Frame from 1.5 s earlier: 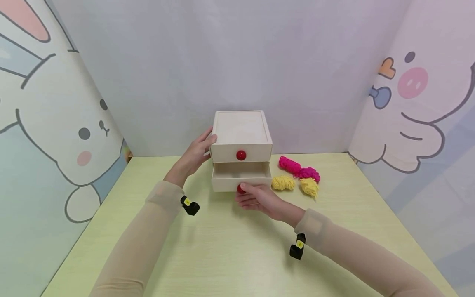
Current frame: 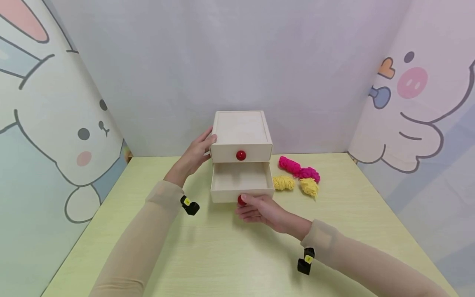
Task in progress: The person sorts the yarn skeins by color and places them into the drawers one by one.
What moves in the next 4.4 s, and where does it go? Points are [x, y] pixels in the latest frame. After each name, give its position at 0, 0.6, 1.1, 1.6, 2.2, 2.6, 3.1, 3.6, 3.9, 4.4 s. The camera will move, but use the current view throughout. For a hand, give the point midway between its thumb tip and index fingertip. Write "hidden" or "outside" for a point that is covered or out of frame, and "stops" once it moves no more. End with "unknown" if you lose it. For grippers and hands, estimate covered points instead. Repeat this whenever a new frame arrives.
right hand: [240, 205] [239, 211] [239, 213] [240, 213] [267, 225] [287, 208] [286, 187] [281, 180] [279, 181] [279, 185]

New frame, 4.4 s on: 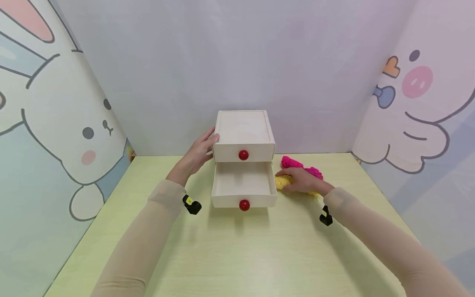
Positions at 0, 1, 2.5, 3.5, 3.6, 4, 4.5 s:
long yellow yarn skein: [285, 181] [286, 179] [257, 173] [234, 178] [232, 178] [229, 182] [228, 185]
right hand: [281, 185] [284, 182] [254, 177] [230, 182] [229, 183] [225, 186] [224, 188]

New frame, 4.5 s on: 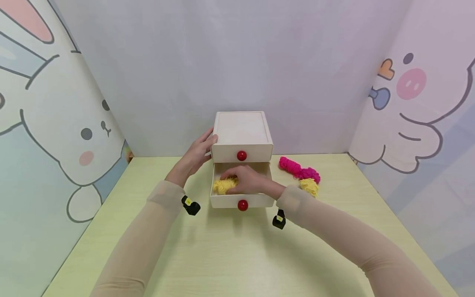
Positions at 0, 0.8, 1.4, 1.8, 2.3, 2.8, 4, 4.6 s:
small yellow yarn skein: [310, 187] [310, 187] [310, 187] [310, 187] [310, 187] [310, 185] [307, 187] [296, 178]
right hand: [223, 189] [234, 182] [274, 172] [295, 173] [309, 180] [309, 187] [304, 192] [291, 185]

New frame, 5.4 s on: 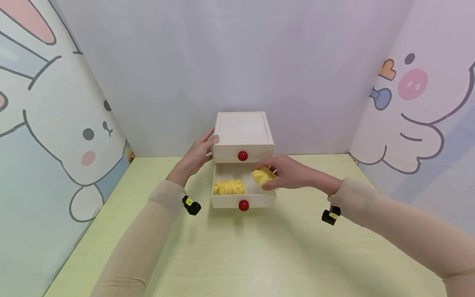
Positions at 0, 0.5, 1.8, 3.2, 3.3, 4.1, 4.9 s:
small yellow yarn skein: [263, 177] [257, 180] [254, 185] stops
right hand: [259, 182] [252, 185] [247, 190] [285, 182] [285, 189] [256, 217] [239, 209]

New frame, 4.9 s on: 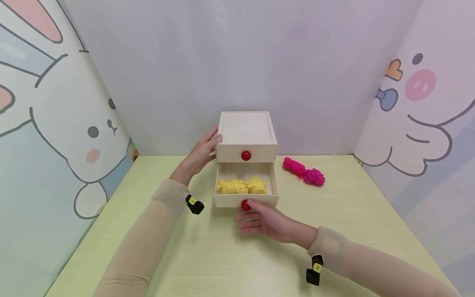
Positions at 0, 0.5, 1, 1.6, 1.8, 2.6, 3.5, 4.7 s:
cream middle drawer with red knob: [246, 197] [246, 191] [246, 183] [246, 174] [245, 173] stops
right hand: [242, 209] [243, 202] [242, 190] [242, 181] [242, 179] [242, 174] [245, 176] [249, 188]

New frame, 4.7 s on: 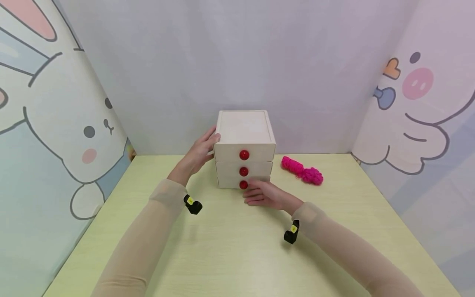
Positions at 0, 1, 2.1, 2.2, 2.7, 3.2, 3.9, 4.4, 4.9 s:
cream bottom drawer with red knob: [243, 182] [244, 183] [244, 188] [244, 190] [244, 196] [243, 204] [244, 211] stops
right hand: [247, 187] [241, 188] [241, 196] [241, 198] [240, 206] [240, 213] [240, 221] [240, 224] [257, 235]

